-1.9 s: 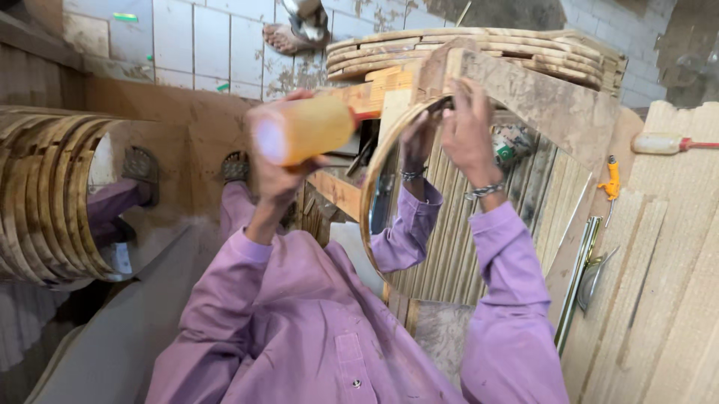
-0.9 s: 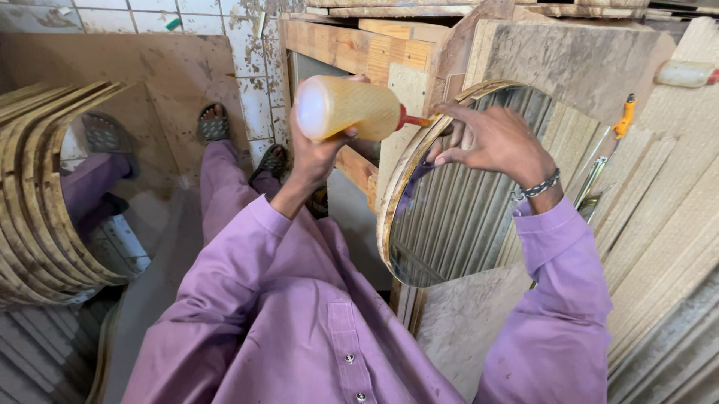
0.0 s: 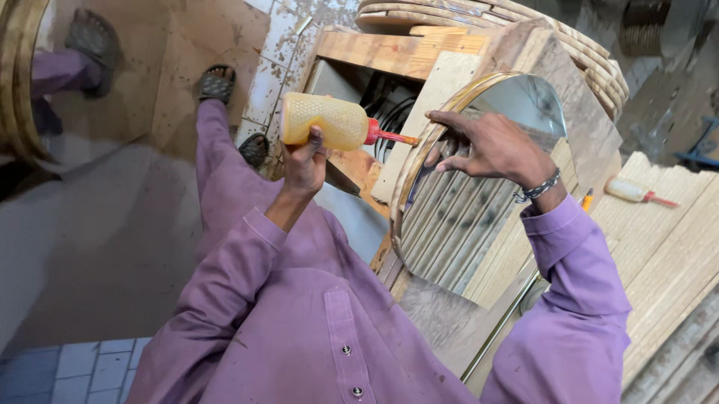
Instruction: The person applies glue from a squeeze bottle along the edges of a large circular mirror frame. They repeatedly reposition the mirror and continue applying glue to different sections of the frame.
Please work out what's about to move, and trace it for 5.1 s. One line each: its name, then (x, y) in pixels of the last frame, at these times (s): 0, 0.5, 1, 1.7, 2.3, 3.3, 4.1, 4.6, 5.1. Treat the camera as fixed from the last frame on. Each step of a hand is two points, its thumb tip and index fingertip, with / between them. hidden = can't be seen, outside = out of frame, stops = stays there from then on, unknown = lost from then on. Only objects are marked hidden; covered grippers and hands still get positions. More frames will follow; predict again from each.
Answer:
yellow glue squeeze bottle with red nozzle: (330, 123) (333, 140) (333, 165) (335, 119) (404, 94) (390, 98) (297, 125) (193, 119) (136, 72)
left hand: (316, 127)/(313, 102) (318, 149)/(313, 135) (319, 171)/(329, 158) (327, 134)/(334, 106) (431, 108)/(424, 35) (414, 97)/(409, 46) (288, 117)/(303, 111) (162, 115)/(198, 114) (89, 63)/(142, 74)
right hand: (439, 173)/(432, 112) (438, 187)/(424, 129) (441, 211)/(417, 166) (498, 110)/(505, 72) (496, 128)/(496, 99) (476, 144)/(475, 104) (451, 136)/(430, 106) (450, 105)/(426, 70) (416, 119)/(379, 96)

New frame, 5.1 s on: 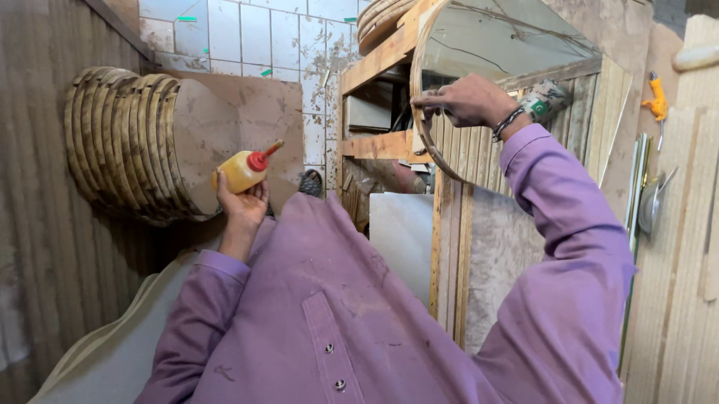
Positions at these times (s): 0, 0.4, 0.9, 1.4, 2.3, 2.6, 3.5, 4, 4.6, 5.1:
yellow glue squeeze bottle with red nozzle: (243, 171) (229, 180) (216, 188) (380, 198) (532, 245) (558, 241) (558, 241) (558, 241) (558, 241) (568, 237)
arched mirror with wooden frame: (517, 92) (517, 92) (517, 92) (517, 92) (502, 82) (518, 84) (508, 35) (503, 62) (481, 83) (493, 78)
left hand: (217, 171)/(247, 168) (201, 182)/(237, 174) (188, 188)/(228, 179) (355, 171)/(379, 179) (415, 122)/(414, 125) (431, 126)/(426, 127) outside outside (422, 68)/(400, 57) (441, 106)/(418, 95)
right hand: (455, 107)/(415, 103) (421, 156)/(395, 138) (373, 218)/(370, 200) (352, 211)/(406, 186) (509, 245)/(534, 278) (495, 224)/(518, 241) (467, 204)/(467, 205) (445, 225)/(444, 223) (490, 255)/(507, 274) (568, 221)/(606, 239)

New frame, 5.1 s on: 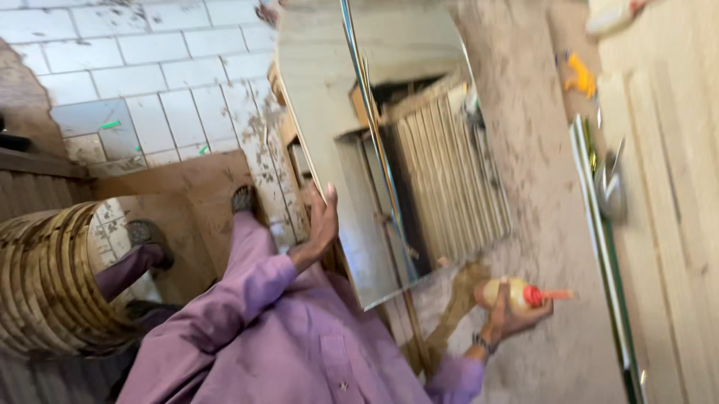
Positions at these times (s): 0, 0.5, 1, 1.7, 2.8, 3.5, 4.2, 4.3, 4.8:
yellow glue squeeze bottle with red nozzle: (508, 295) (321, 178) (248, 93) (252, 136) (294, 201) (313, 238) (280, 241) (272, 230) (279, 226)
arched mirror with wooden frame: (388, 146) (402, 130) stops
left hand: (336, 188)/(316, 173) (334, 225)/(282, 162) (267, 116)/(222, 69) (225, 142)/(228, 123) (267, 210)/(279, 197) (290, 242)/(300, 231) (264, 254)/(260, 228) (266, 245)/(244, 218) (289, 240)/(251, 214)
right hand: (505, 278)/(548, 291) (391, 173)/(343, 147) (338, 107)/(344, 48) (353, 118)/(343, 88) (373, 137)/(335, 130) (411, 161)/(356, 178) (398, 214)/(369, 206) (387, 193)/(361, 179) (398, 142)/(384, 125)

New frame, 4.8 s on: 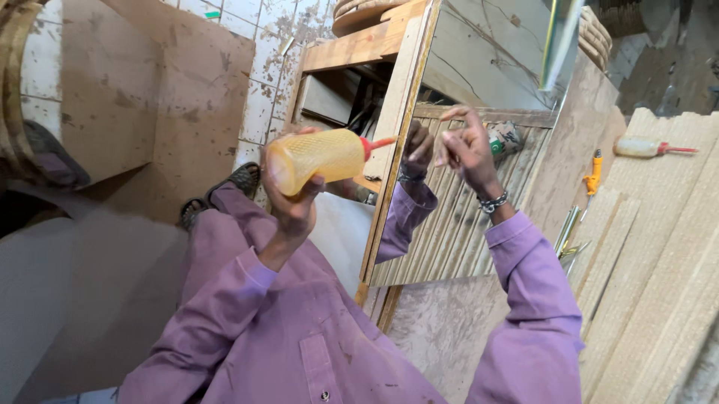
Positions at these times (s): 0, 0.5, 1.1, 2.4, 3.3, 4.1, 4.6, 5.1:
yellow glue squeeze bottle with red nozzle: (319, 159) (336, 168) (322, 151) (303, 191) (196, 39) outside outside (287, 24)
left hand: (330, 177)/(295, 134) (355, 187)/(328, 145) (302, 155)/(304, 138) (285, 193)/(294, 176) (239, 83)/(163, 14) outside outside (280, 35)/(258, 12)
right hand: (438, 132)/(433, 110) (438, 135)/(407, 101) (444, 145)/(409, 124) (436, 208)/(406, 200) (375, 185)/(330, 175) outside (403, 19)/outside (415, 29)/outside

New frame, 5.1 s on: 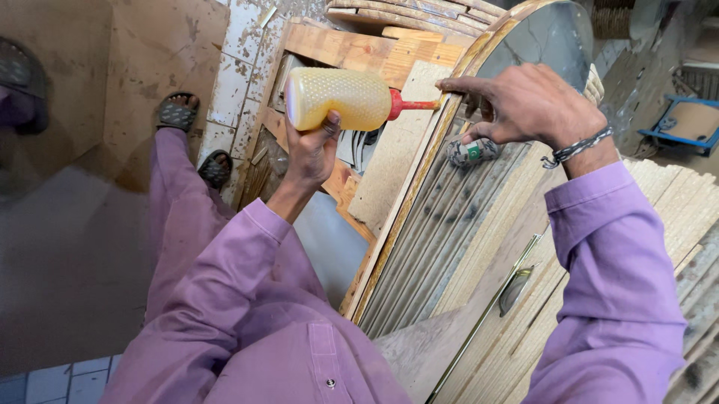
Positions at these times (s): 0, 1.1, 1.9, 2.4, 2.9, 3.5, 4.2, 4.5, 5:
yellow glue squeeze bottle with red nozzle: (342, 100) (326, 180) (363, 164) (321, 157) (316, 196) (309, 220) (266, 207) (290, 202) (307, 189)
left hand: (335, 113)/(313, 80) (317, 184)/(309, 165) (374, 179)/(347, 148) (313, 173)/(291, 137) (304, 207)/(302, 185) (297, 227)/(297, 208) (253, 214)/(266, 192) (278, 210)/(274, 184) (298, 194)/(295, 176)
right hand: (466, 139)/(444, 81) (457, 190)/(425, 153) (430, 170)/(433, 86) (437, 175)/(420, 111) (449, 191)/(410, 164) (431, 227)/(402, 191) (411, 271)/(373, 254) (442, 214)/(397, 192) (414, 211)/(389, 189)

